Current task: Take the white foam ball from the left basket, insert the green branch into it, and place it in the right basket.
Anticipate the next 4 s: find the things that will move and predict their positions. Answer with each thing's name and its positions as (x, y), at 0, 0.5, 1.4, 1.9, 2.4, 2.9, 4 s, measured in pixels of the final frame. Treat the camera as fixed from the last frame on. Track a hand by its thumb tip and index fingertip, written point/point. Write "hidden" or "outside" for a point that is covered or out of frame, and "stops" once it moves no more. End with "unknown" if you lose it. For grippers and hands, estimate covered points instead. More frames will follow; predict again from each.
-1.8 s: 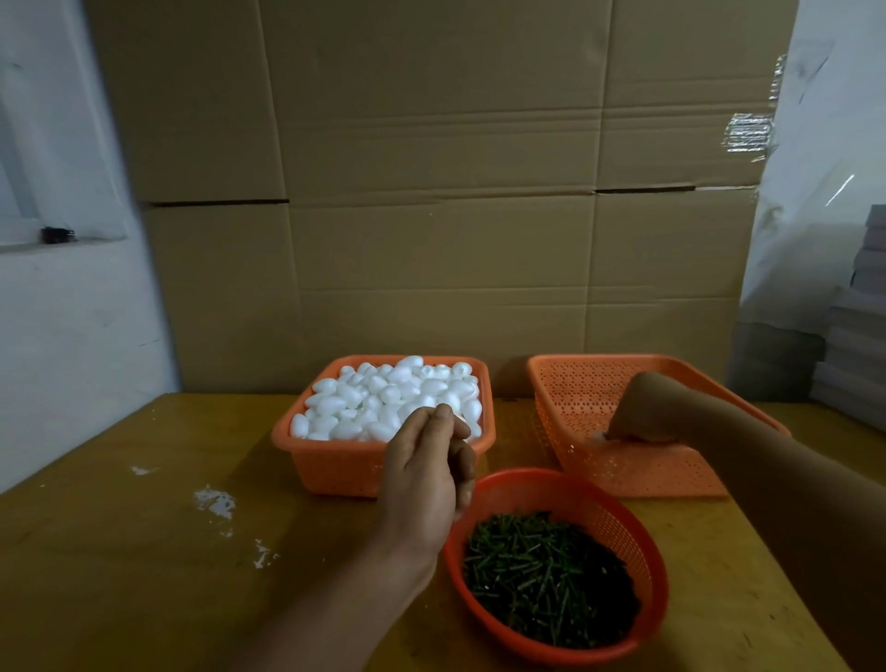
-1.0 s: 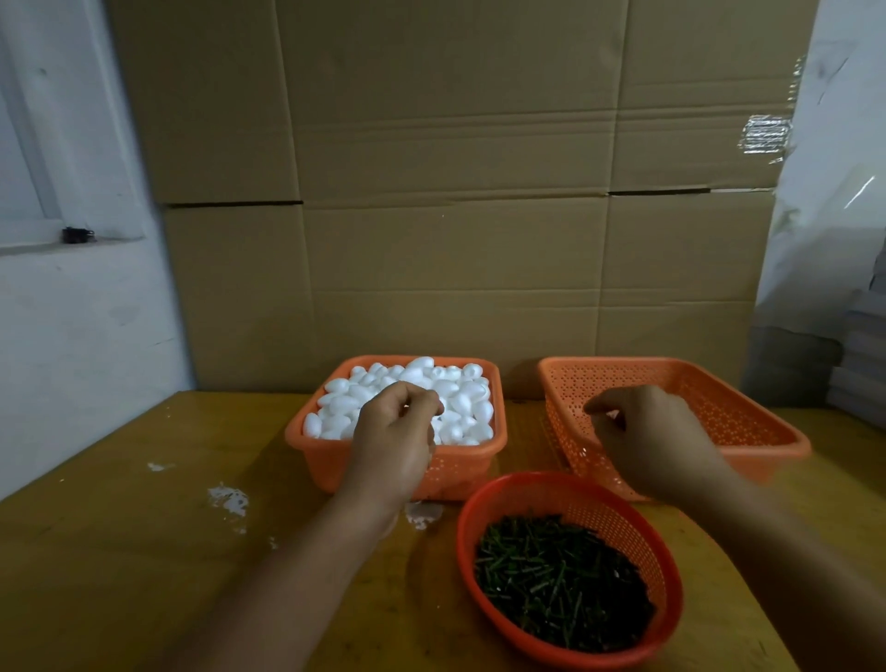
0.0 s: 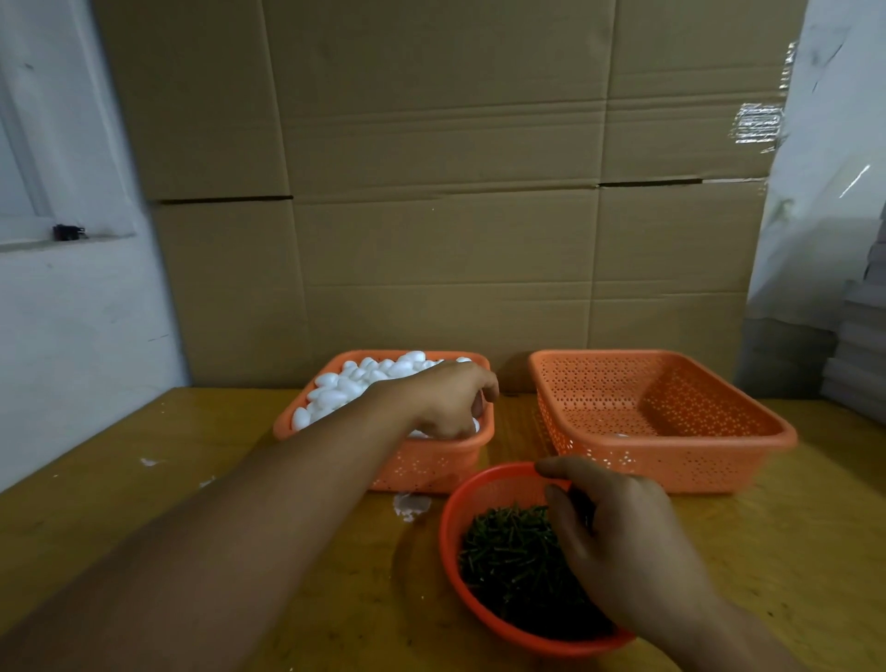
white foam ball: hidden hidden (478, 400) (492, 451) (499, 448) (495, 449) (512, 468)
green branch stem: hidden hidden hidden hidden hidden (533, 455) (526, 474)
left hand: (482, 415)/(498, 391) (479, 417)/(467, 416) (475, 393)/(495, 378) (488, 438)/(501, 442) (498, 432)/(519, 434) (499, 420)/(508, 455) (523, 430)/(515, 477)
right hand: (543, 491)/(525, 463) (541, 493)/(524, 465) (507, 538)/(510, 510) (517, 573)/(525, 555) (546, 556)/(530, 546) (548, 474)/(547, 460) (528, 494)/(521, 486)

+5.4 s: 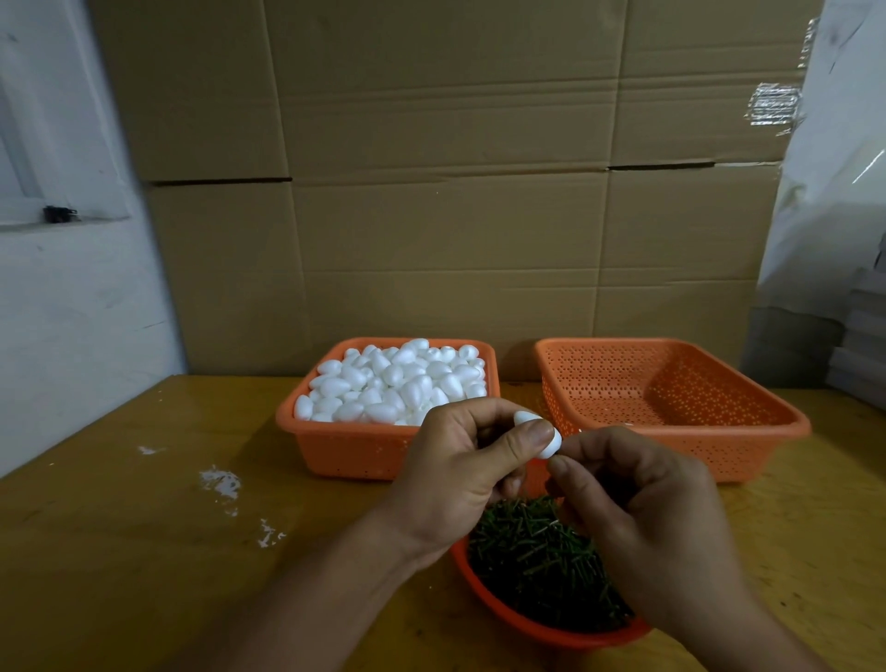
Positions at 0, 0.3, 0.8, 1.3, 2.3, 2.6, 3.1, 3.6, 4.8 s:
white foam ball: (541, 435) (539, 436) (541, 432) (594, 367) hidden hidden hidden hidden hidden
white foam ball: hidden hidden hidden hidden hidden hidden hidden (453, 405) (524, 456)
left hand: (550, 426)/(546, 441) (544, 424)/(547, 444) (556, 423)/(546, 443) (502, 414)/(478, 469) (542, 453)/(502, 492) (458, 416)/(478, 408) (442, 419)/(471, 401) (451, 407)/(444, 414) (529, 442)/(531, 445)
right hand: (554, 468)/(552, 470) (557, 466)/(548, 473) (551, 465)/(547, 479) (604, 374)/(612, 386) (602, 375)/(596, 391) (603, 448)/(586, 432) (584, 461)/(570, 452) (581, 466)/(567, 459) (541, 557)/(529, 531)

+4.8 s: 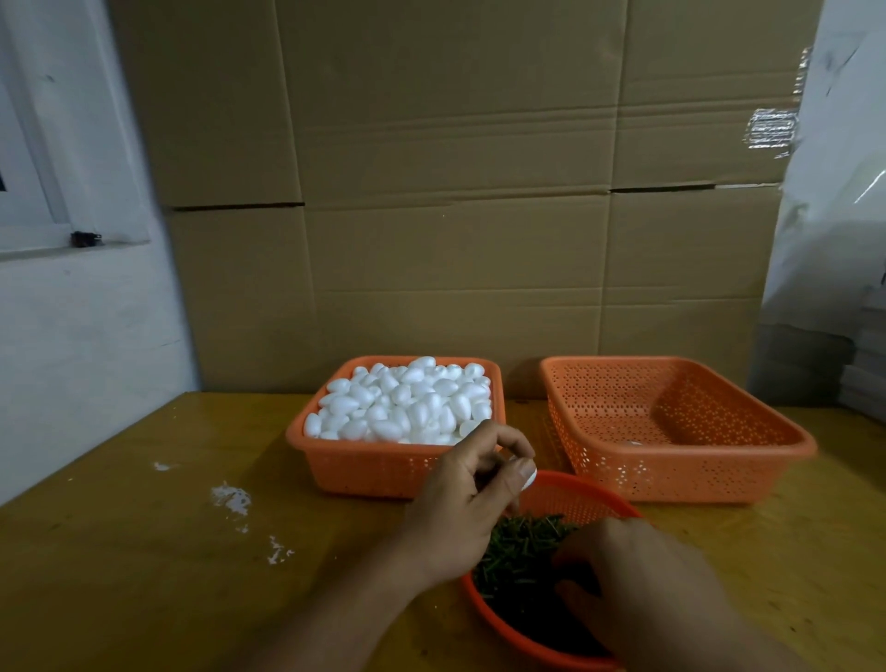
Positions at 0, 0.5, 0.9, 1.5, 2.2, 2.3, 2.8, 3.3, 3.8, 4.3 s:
white foam ball: (527, 475) (505, 453) (505, 454) (518, 468) (528, 468) (531, 469) (542, 463) (538, 449) stops
green branch stem: hidden hidden hidden (551, 470) (542, 484) (542, 486) (549, 483) hidden hidden hidden
left hand: (532, 462)/(534, 465) (509, 455)/(514, 441) (505, 442)/(520, 462) (516, 450)/(522, 477) (532, 436)/(540, 479) (535, 437)/(542, 480) (549, 436)/(555, 475) (563, 452)/(561, 476) (560, 446)/(554, 477) (556, 445)/(558, 484)
right hand: (545, 577)/(533, 550) (543, 516)/(530, 513) (551, 501)/(548, 503) (572, 475)/(559, 470) (545, 500)/(541, 489) (540, 503)/(538, 494) (544, 493)/(541, 497) (554, 485)/(546, 500) (547, 489)/(536, 498) (551, 488)/(543, 511)

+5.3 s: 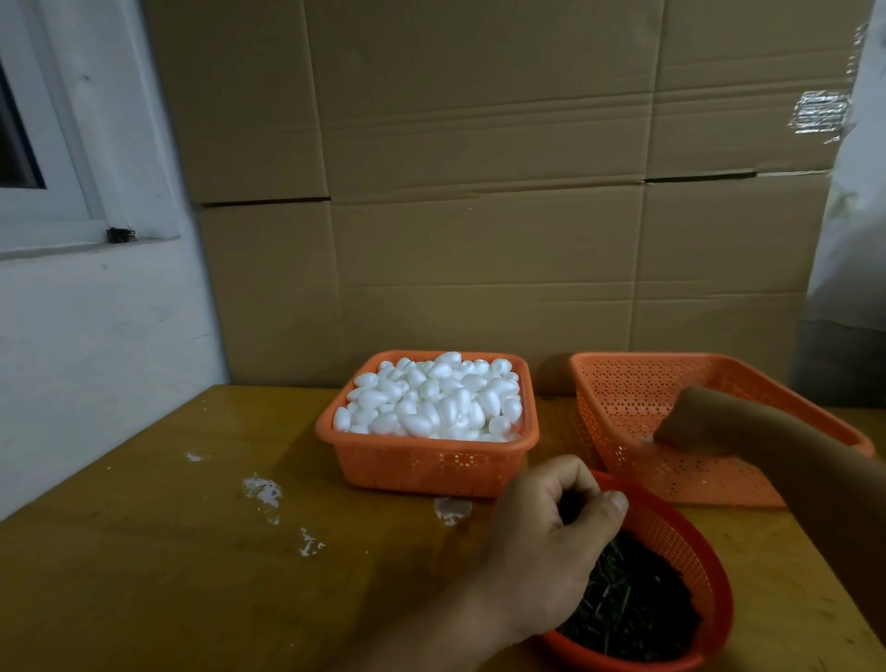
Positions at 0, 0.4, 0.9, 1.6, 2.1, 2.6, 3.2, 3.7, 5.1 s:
white foam ball: hidden hidden hidden hidden hidden (517, 423) (553, 479) (557, 459) (575, 474)
left hand: (626, 494)/(603, 530) (606, 490)/(581, 500) (514, 435)/(512, 433) (471, 406)/(463, 399) (470, 397)/(467, 385) (522, 423)/(528, 414) (565, 508)/(580, 475) (566, 440)/(568, 458) (586, 443)/(587, 482)
right hand: (658, 429)/(668, 438) (664, 415)/(675, 432) (650, 451)/(641, 460) (620, 499)/(614, 500) (619, 505)/(610, 504) (600, 547)/(588, 537) (591, 579)/(584, 565) (576, 532)/(621, 562) (594, 498)/(592, 483)

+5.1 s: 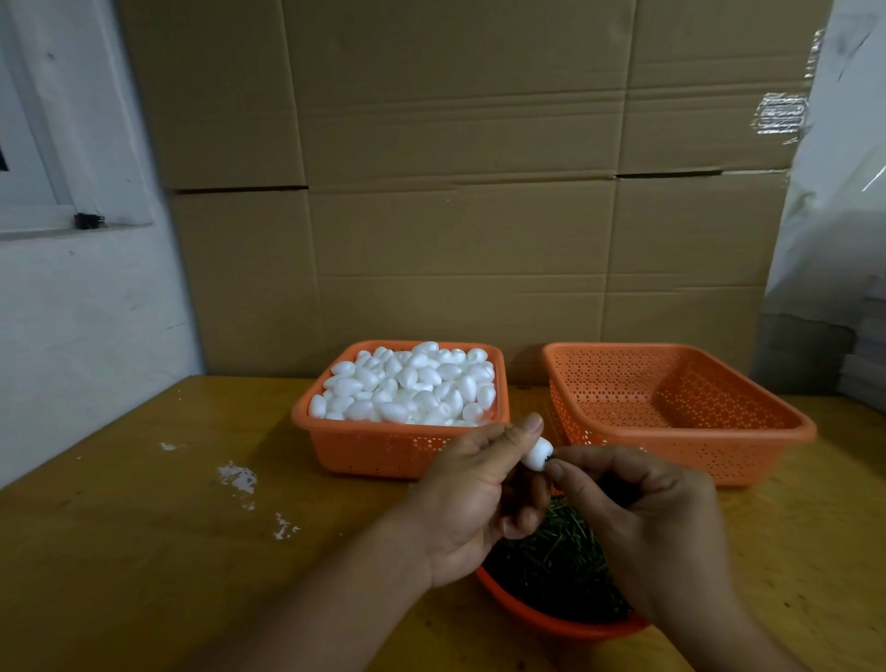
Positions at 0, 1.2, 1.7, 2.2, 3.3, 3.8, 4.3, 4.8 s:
white foam ball: (536, 453) (537, 433) (540, 427) (589, 371) hidden hidden hidden hidden
green branch stem: (548, 459) hidden hidden (604, 386) hidden hidden hidden hidden
left hand: (547, 424)/(547, 460) (558, 436)/(556, 472) (562, 433)/(555, 472) (581, 484)/(573, 480) (575, 494)/(557, 502) (467, 406)/(467, 405) (454, 403)/(449, 391) (454, 414)/(445, 392)
right hand: (552, 474)/(550, 460) (555, 472)/(547, 476) (560, 469)/(546, 474) (604, 391)/(602, 396) (636, 388)/(640, 411) (564, 474)/(552, 453) (541, 503)/(532, 485) (542, 502)/(534, 482)

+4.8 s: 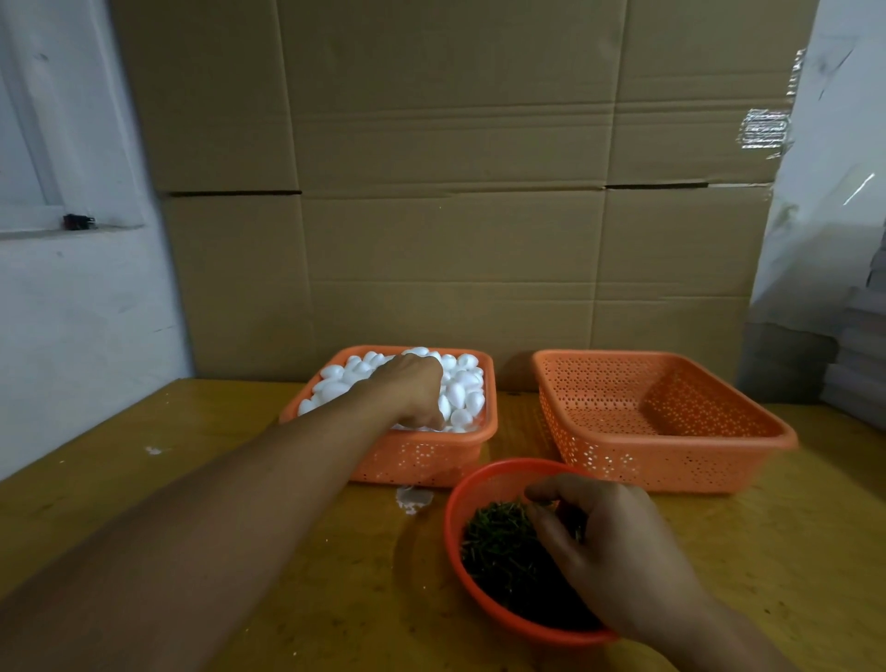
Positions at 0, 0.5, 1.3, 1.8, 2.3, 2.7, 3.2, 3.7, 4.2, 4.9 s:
white foam ball: hidden hidden (474, 384) (514, 457) (525, 455) (513, 444) (507, 439) (514, 444) (523, 448) (526, 450)
green branch stem: hidden hidden hidden hidden hidden (519, 516) (526, 454) (527, 456) (533, 459) hidden
left hand: (443, 420)/(434, 398) (444, 429)/(439, 399) (481, 380)/(478, 369) (539, 481)/(547, 447) (546, 458)/(550, 452) (519, 418)/(531, 463) (510, 408)/(526, 452) (519, 411)/(530, 455) (529, 416)/(535, 463) (541, 423)/(545, 467)
right hand: (526, 508)/(519, 488) (526, 507)/(520, 491) (524, 528)/(518, 511) (526, 570)/(531, 555) (528, 570)/(530, 564) (533, 516)/(536, 526) (541, 475)/(519, 442) (536, 475)/(524, 464) (544, 476)/(538, 473) (542, 473)/(536, 470)

